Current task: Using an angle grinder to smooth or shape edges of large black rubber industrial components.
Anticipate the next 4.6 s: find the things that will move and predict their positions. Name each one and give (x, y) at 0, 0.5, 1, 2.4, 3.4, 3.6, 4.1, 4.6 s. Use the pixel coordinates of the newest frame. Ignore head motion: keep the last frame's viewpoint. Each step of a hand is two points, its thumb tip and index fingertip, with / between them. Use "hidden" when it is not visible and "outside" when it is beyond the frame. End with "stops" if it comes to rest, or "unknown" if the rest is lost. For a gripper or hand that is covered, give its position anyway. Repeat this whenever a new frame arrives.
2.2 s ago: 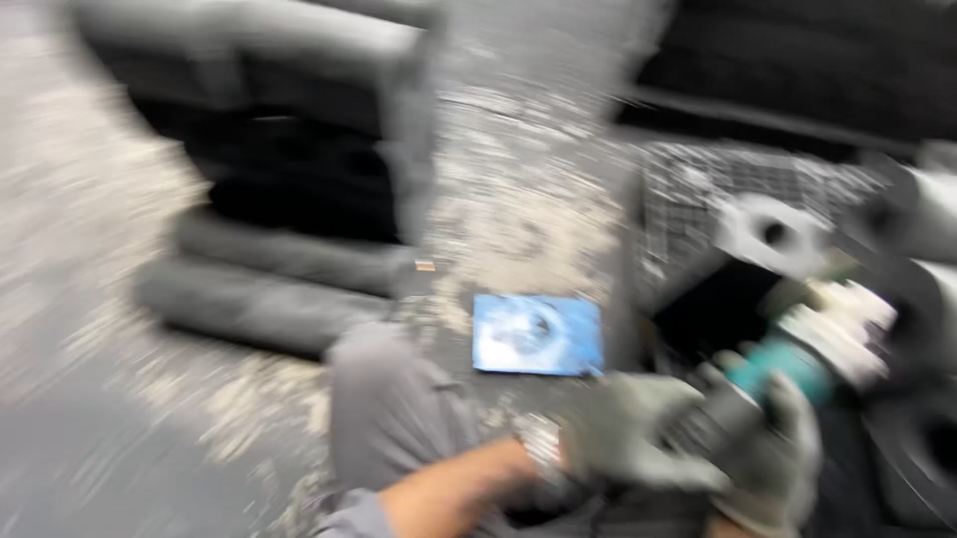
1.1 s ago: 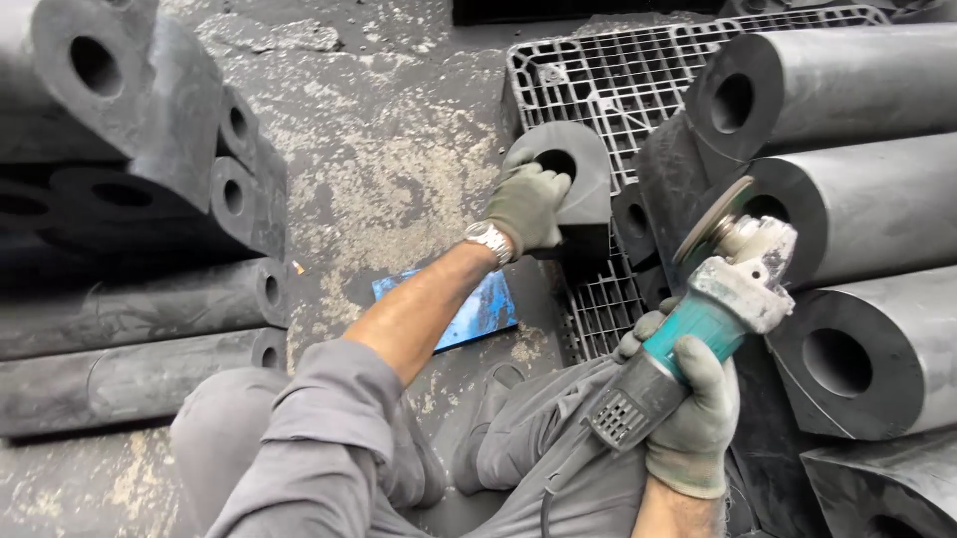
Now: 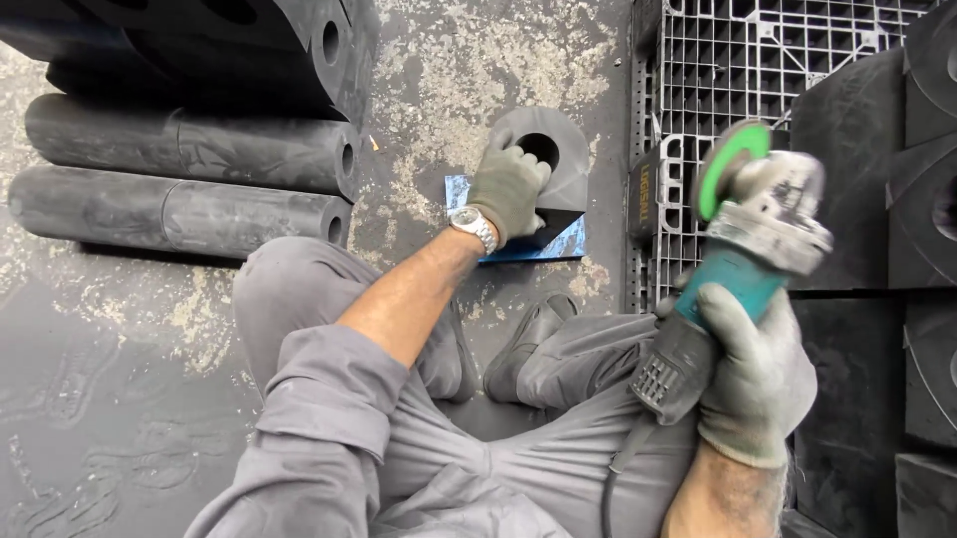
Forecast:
teal angle grinder with green disc: (736, 272) (670, 284) (614, 277) (602, 307) (650, 306) (622, 308) (606, 314) (622, 304)
black D-shaped rubber block with bore: (535, 179) (526, 185) (480, 208) stops
left hand: (537, 229)/(531, 191) (557, 233)/(541, 193) (603, 319)/(620, 311) (583, 363)/(573, 339) (636, 361)/(636, 341) (627, 368)/(616, 344) (599, 366)/(612, 347) (604, 343)/(633, 338)
right hand: (720, 291)/(719, 263) (653, 292)/(658, 274) (583, 291)/(602, 278) (559, 308)/(580, 299) (604, 302)/(632, 296) (593, 305)/(616, 296) (578, 314)/(599, 299) (579, 303)/(601, 289)

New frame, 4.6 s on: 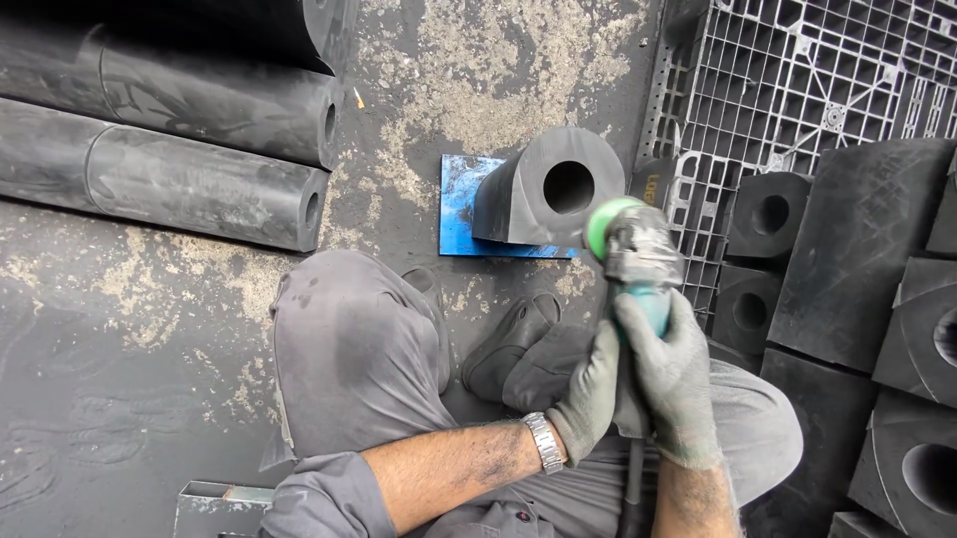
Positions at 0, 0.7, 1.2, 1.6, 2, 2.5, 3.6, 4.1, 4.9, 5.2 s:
teal angle grinder with green disc: (641, 302) (608, 293) (631, 297) (636, 298) (627, 315) (654, 320) (673, 307) (604, 335) (577, 329) (602, 328)
left hand: (607, 331)/(633, 329) (588, 336)/(603, 321) (584, 330)/(600, 315) (593, 326)/(617, 315) (590, 347)/(613, 338) (612, 342)/(636, 338) (542, 170)/(507, 115) (544, 176)/(585, 134) (581, 148)/(581, 134) (585, 147)/(581, 135)
right hand: (612, 305)/(629, 289) (595, 299)/(615, 285) (599, 301)/(620, 288) (603, 303)/(623, 291) (600, 322)/(618, 305) (624, 318)/(638, 309) (656, 308)/(668, 301) (581, 348)/(606, 328) (562, 343)/(589, 315) (575, 339)/(603, 313)

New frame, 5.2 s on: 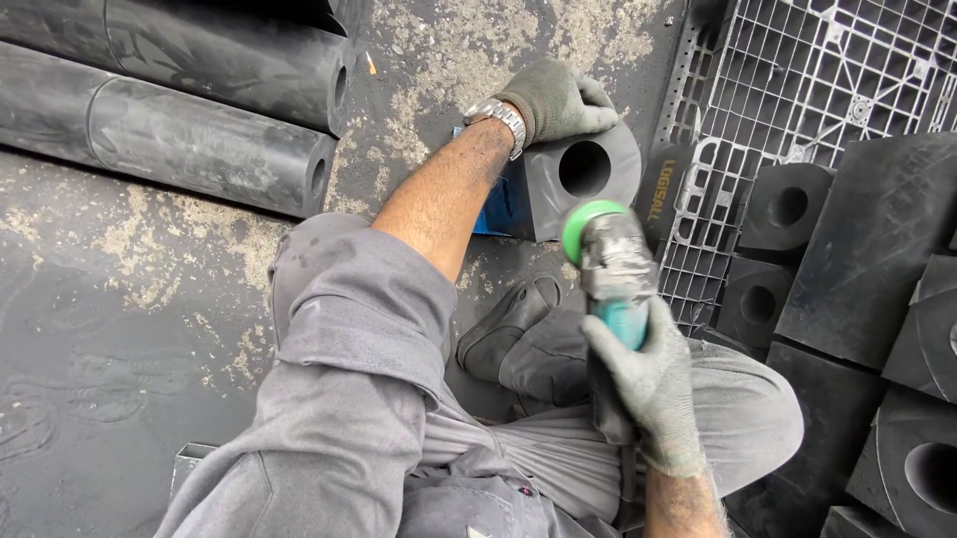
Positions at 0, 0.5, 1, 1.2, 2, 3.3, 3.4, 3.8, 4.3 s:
teal angle grinder with green disc: (618, 311) (603, 311) (615, 303) (652, 299) (604, 295) (600, 277) (617, 286) (604, 297) (590, 282)
left hand: (609, 123)/(605, 111) (612, 119)/(601, 107) (614, 116)/(603, 106) (615, 111)/(601, 105) (617, 101)/(602, 101) stops
right hand: (590, 321)/(619, 296) (584, 320)/(614, 293) (600, 310)/(627, 289) (613, 310)/(637, 290) (580, 315)/(609, 285) (575, 299)/(606, 267) (585, 305)/(615, 275) (584, 317)/(613, 290) (566, 309)/(598, 276)

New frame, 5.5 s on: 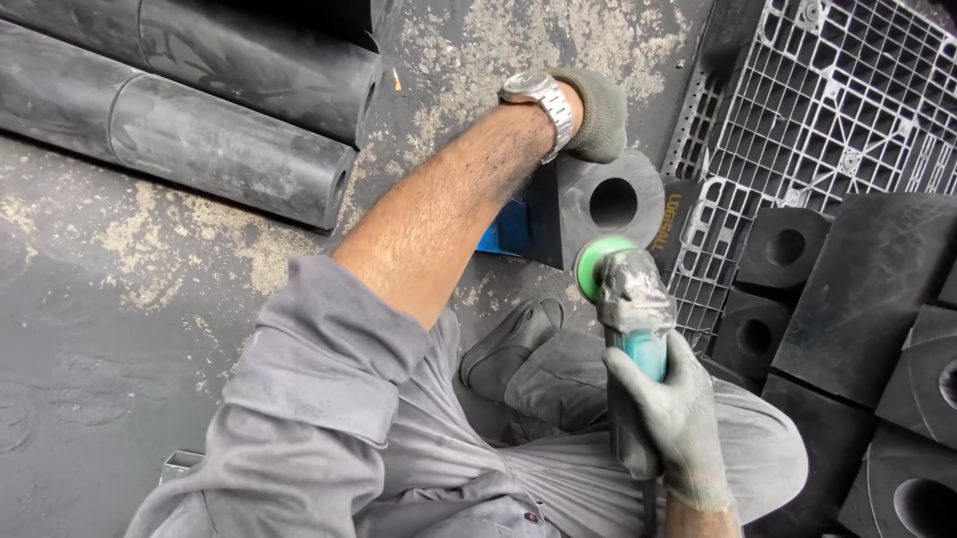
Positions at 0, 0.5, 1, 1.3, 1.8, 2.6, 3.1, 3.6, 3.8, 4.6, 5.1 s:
teal angle grinder with green disc: (636, 345) (651, 326) (624, 306) (655, 318) (648, 311) (679, 329) (666, 328) (674, 332) (640, 333) (661, 309) (660, 305)
left hand: (594, 138)/(580, 136) (593, 136)/(582, 126) (586, 142)/(579, 125) (580, 148)/(575, 127) (591, 141)/(585, 114) (569, 121)/(569, 103) (566, 116)/(563, 103) (570, 108)/(571, 92) (573, 123)/(570, 106) (576, 127)/(578, 114) (564, 119)/(567, 101)
right hand: (607, 351)/(632, 329) (624, 337)/(647, 322) (606, 318)/(633, 299) (622, 323)/(647, 305) (619, 314)/(645, 299) (651, 337)/(670, 325) (628, 338)/(651, 314) (632, 345)/(658, 322) (624, 342)/(651, 317) (623, 320)/(651, 303) (628, 310)/(655, 294)

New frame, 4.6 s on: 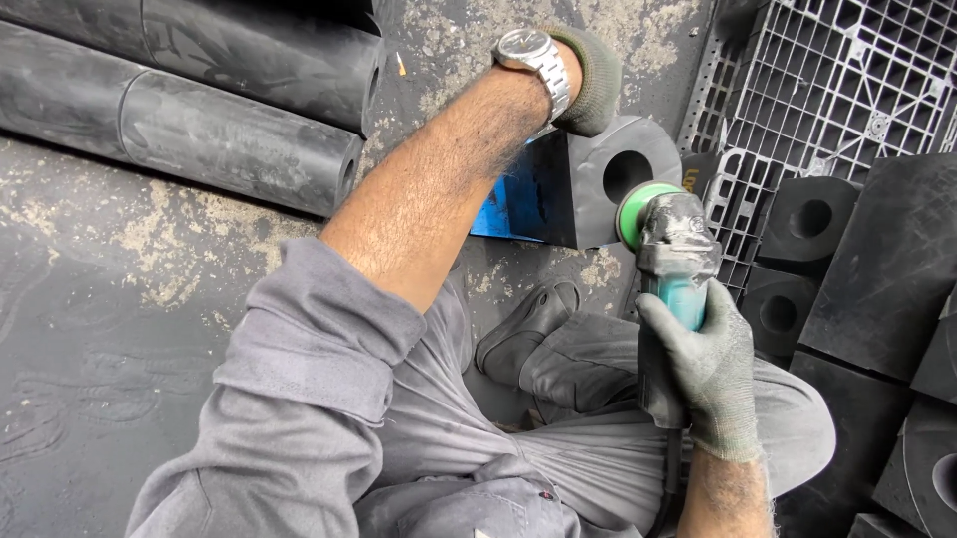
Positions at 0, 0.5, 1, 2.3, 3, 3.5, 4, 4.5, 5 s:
teal angle grinder with green disc: (674, 291) (673, 288) (741, 301) (675, 328) (635, 299) (694, 325) (648, 331) (639, 342) (637, 341)
black D-shaped rubber block with bore: (595, 184) (599, 184) (596, 190) (582, 189) (574, 181) (586, 190) (576, 203) (582, 202) (582, 198)
left hand: (582, 110)/(583, 97) (570, 103)/(572, 84) (579, 138)/(573, 122) (589, 169)/(581, 121) (566, 128)/(577, 97) (587, 174)/(577, 144) (594, 179)/(641, 142) (586, 184)/(618, 143) (575, 165)/(597, 140)
right hand: (635, 305)/(664, 286) (640, 294)/(667, 277) (714, 302)/(722, 291) (644, 332)/(659, 315) (619, 310)/(638, 292) (666, 329)/(681, 317) (624, 341)/(642, 323) (601, 352)/(621, 324) (603, 356)/(622, 323)

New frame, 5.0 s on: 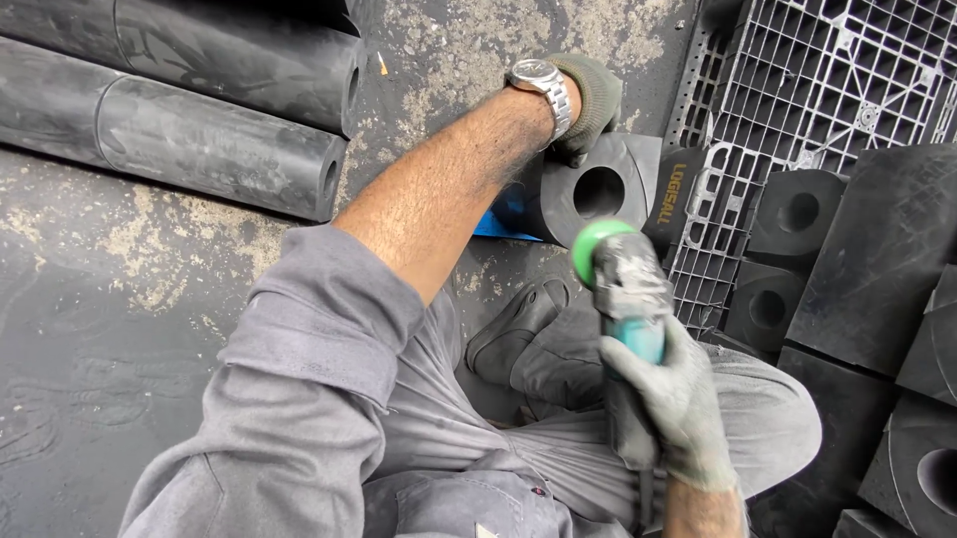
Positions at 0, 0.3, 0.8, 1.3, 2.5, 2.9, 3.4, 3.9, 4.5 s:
teal angle grinder with green disc: (632, 332) (618, 296) (636, 315) (629, 320) (656, 332) (651, 335) (650, 331) (665, 326) (630, 324)
left hand: (570, 157)/(593, 131) (572, 144)/(602, 128) (569, 134)/(600, 123) stops
right hand: (597, 347)/(618, 314) (599, 316)/(623, 286) (620, 327)/(637, 305) (613, 335)/(630, 309) (631, 338)/(652, 318) (631, 343)/(651, 323) (624, 344)/(644, 321) (630, 333)/(650, 316) (605, 336)/(627, 313)

